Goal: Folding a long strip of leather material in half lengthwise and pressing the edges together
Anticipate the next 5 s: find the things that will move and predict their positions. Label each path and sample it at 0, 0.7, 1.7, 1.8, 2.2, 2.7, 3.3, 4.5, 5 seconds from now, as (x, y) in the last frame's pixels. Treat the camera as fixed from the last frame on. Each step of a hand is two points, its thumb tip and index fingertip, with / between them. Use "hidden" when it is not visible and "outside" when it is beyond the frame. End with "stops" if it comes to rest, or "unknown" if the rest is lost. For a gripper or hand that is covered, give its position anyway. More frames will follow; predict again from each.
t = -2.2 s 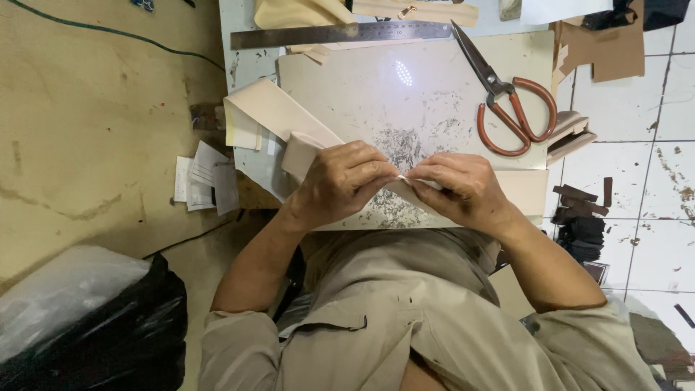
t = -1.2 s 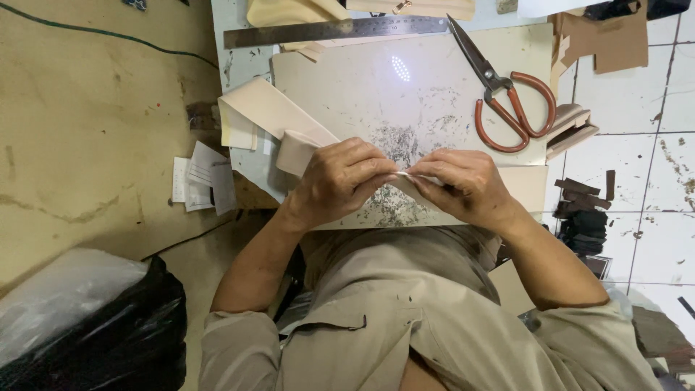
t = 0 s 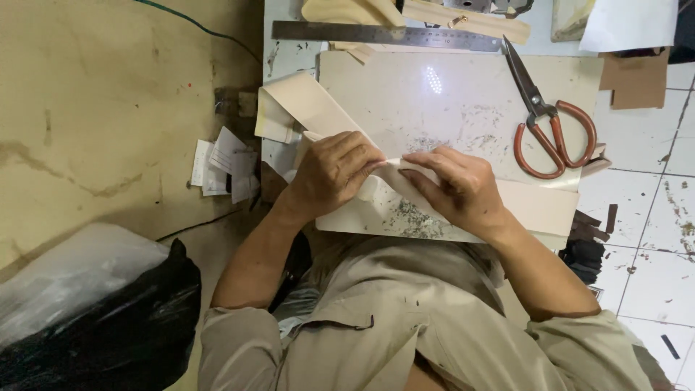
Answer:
long beige leather strip: (393, 165) (411, 166) (420, 177) (422, 178) (422, 175) (425, 180) stops
left hand: (385, 161)/(383, 161) (411, 170)/(414, 154) (418, 174)/(417, 173) (421, 175)/(422, 173) (412, 174)/(412, 173) (422, 176)/(422, 174) (417, 178)/(421, 178) (418, 178)/(419, 179) (422, 180)/(425, 176)
right hand: (406, 171)/(401, 158) (423, 171)/(416, 160) (425, 179)/(423, 177) (425, 180)/(422, 177) (432, 180)/(433, 172) (433, 184)/(430, 179) (438, 185)/(436, 175) stops

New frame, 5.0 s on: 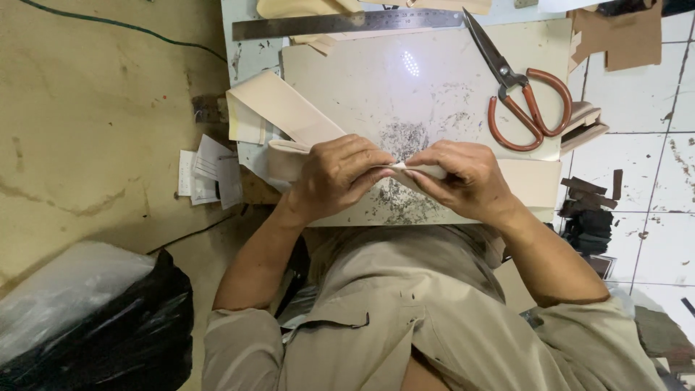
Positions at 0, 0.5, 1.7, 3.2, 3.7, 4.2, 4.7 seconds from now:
long beige leather strip: (399, 168) (403, 169) (397, 172) (374, 165) (386, 168) (387, 175) (389, 174)
left hand: (390, 166)/(393, 162) (396, 165)/(399, 164) (389, 168)/(389, 168) (362, 164)/(361, 160) (378, 168)/(381, 165) (382, 173)/(382, 172) (379, 172)/(379, 173)
right hand: (410, 172)/(405, 164) (414, 171)/(408, 163) (409, 171)/(405, 167) (387, 170)/(383, 153) (392, 172)/(387, 162) (391, 176)/(389, 172) (404, 175)/(396, 165)

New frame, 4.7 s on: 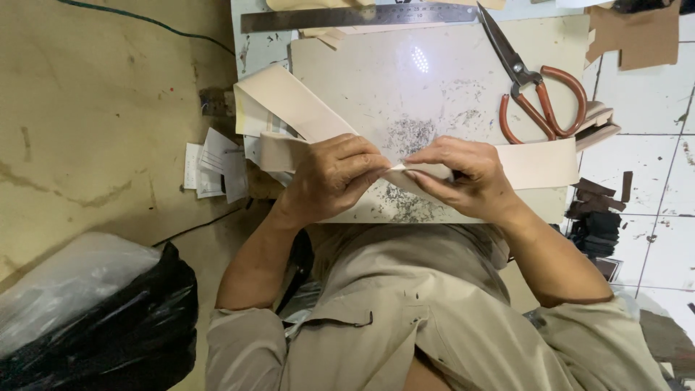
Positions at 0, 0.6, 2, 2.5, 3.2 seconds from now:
long beige leather strip: (397, 171) (402, 170) (409, 175) (410, 173) (415, 176)
left hand: (388, 168)/(387, 169) (397, 168)/(400, 166) (403, 171)/(404, 173) (401, 169)/(402, 171) (410, 172)/(413, 173)
right hand: (413, 172)/(405, 161) (412, 173)/(408, 169) (418, 176)/(413, 169) (422, 173)/(415, 166) (422, 176)/(418, 172)

